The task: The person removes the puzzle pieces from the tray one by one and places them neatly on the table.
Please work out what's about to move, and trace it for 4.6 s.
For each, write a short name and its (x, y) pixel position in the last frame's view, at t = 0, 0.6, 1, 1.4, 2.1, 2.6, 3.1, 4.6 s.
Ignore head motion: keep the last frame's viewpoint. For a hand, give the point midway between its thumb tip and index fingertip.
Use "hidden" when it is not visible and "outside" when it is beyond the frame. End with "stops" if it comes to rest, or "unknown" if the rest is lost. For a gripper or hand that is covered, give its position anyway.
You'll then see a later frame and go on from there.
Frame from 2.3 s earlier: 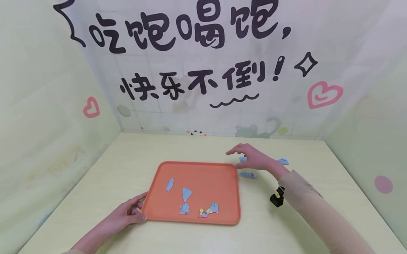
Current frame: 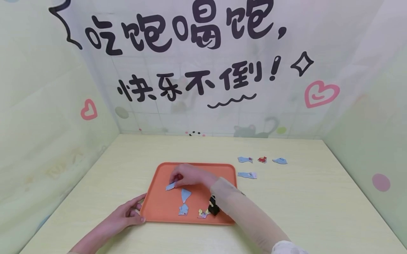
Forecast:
narrow light blue puzzle piece: (170, 186) (184, 182) (201, 175) (223, 168) (258, 167) (266, 172) (267, 175) (267, 176)
right hand: (166, 185) (180, 179) (197, 174) (218, 168) (252, 166) (261, 172) (261, 174) (256, 172)

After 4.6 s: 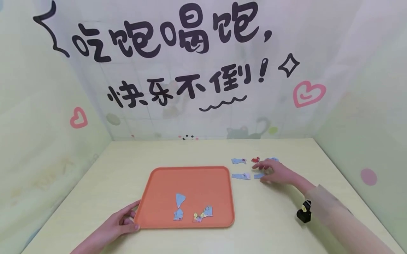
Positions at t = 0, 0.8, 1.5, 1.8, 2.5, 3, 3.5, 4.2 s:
triangular light blue puzzle piece: (180, 199) (180, 199) (180, 199) (180, 199) (182, 199) (183, 194) (189, 180) (214, 162)
right hand: (249, 173) (199, 171) (173, 189) (170, 195) (176, 198) (177, 193) (184, 179) (209, 162)

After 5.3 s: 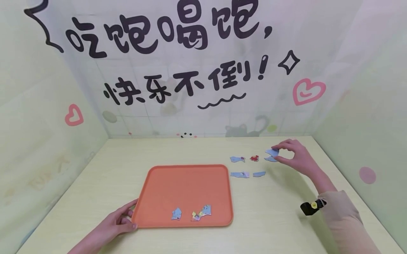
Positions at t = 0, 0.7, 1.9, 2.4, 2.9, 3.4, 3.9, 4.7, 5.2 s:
triangular light blue puzzle piece: (273, 152) (277, 167) (278, 174) stops
right hand: (266, 153) (269, 167) (269, 175) (269, 175) (269, 176) (267, 172) (235, 166) (199, 195) (194, 213)

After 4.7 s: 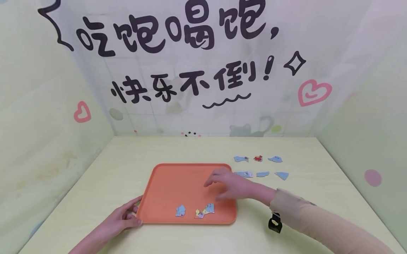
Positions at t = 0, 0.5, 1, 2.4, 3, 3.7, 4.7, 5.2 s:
large blue and yellow patterned puzzle piece: (205, 211) (205, 211) (206, 212) (243, 182) (246, 189) (247, 192) (247, 196) (247, 196)
right hand: (204, 193) (198, 211) (199, 213) (236, 183) (241, 189) (242, 193) (238, 191) (196, 198)

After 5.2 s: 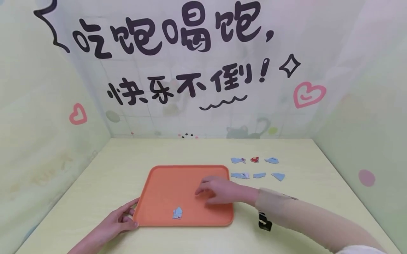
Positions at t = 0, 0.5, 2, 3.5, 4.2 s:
small jagged light blue puzzle piece: (177, 213) (178, 213) (219, 182) (267, 192) (266, 197)
right hand: (193, 199) (168, 214) (211, 182) (257, 192) (256, 196)

